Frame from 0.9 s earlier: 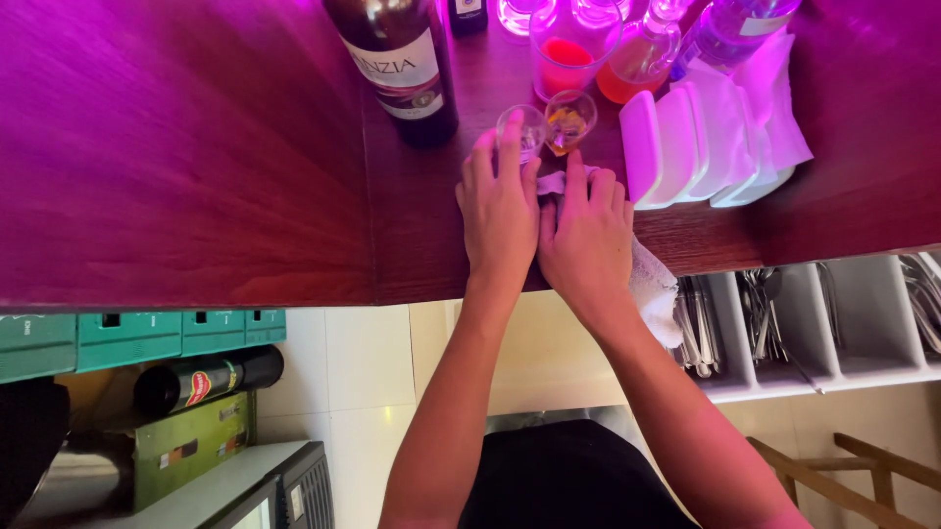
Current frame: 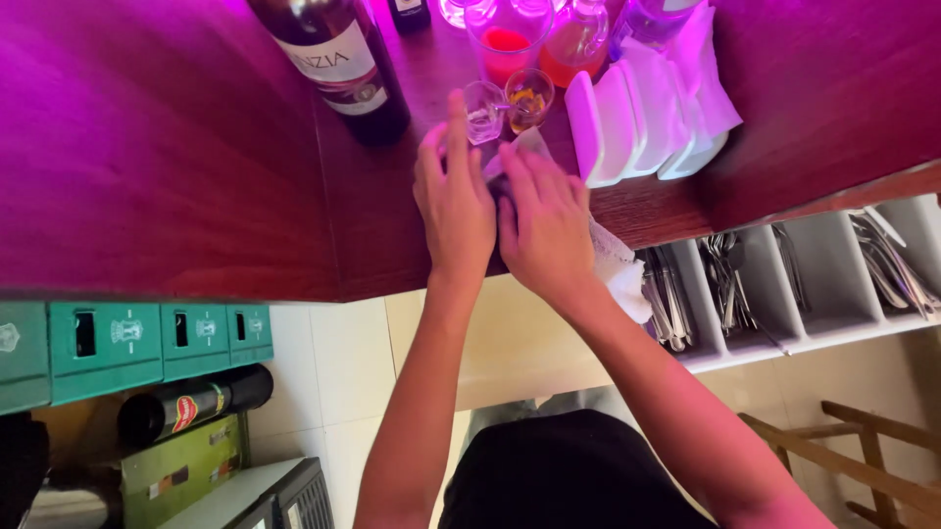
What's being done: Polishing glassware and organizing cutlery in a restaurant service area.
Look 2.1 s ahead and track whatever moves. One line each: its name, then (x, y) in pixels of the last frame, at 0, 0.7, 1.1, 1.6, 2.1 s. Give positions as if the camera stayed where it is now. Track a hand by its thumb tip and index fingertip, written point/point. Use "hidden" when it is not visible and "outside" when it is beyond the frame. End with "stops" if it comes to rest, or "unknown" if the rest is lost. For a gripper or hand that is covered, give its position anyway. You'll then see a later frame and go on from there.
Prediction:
grey-white cleaning cloth: (606, 253) (588, 233) (520, 244) (465, 245) (425, 234)
left hand: (477, 153)/(453, 96) (511, 220)/(507, 197) (436, 260)/(423, 242) (377, 257)/(354, 243) (358, 254)/(353, 250)
right hand: (506, 205)/(508, 146) (526, 275)/(509, 222) (519, 293)/(501, 229) (432, 320)/(397, 235) (380, 270)/(356, 227)

